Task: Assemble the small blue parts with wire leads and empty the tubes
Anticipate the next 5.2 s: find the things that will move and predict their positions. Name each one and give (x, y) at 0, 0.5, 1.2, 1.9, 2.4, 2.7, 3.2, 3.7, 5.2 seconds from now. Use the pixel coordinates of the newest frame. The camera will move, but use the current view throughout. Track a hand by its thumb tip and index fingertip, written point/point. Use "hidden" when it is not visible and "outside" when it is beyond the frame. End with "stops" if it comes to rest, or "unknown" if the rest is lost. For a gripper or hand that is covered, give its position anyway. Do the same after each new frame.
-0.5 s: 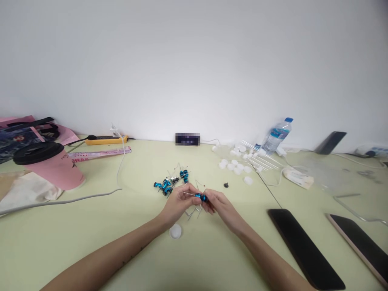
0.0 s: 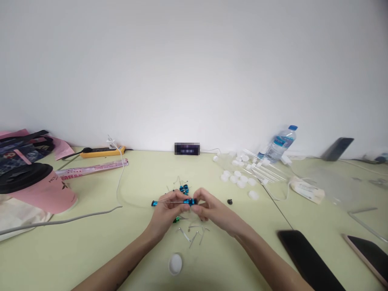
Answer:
small blue part with black end and wire leads: (190, 202) (190, 200) (191, 200) (191, 199) (191, 201) (190, 198) (188, 201) (190, 201) (205, 220)
left hand: (192, 206)/(189, 202) (191, 204)/(189, 201) (191, 204)/(190, 200) (191, 203)/(190, 199) (191, 202)/(189, 200) (188, 199)/(187, 198) (186, 195)/(184, 206) (191, 199)/(187, 202) (191, 208)/(196, 208)
right hand: (194, 200)/(197, 206) (197, 199)/(198, 201) (199, 200)/(198, 196) (196, 205)/(196, 198) (198, 196)/(196, 203) (195, 200)/(196, 192) (197, 206)/(194, 211) (196, 197)/(192, 205) (206, 192)/(208, 199)

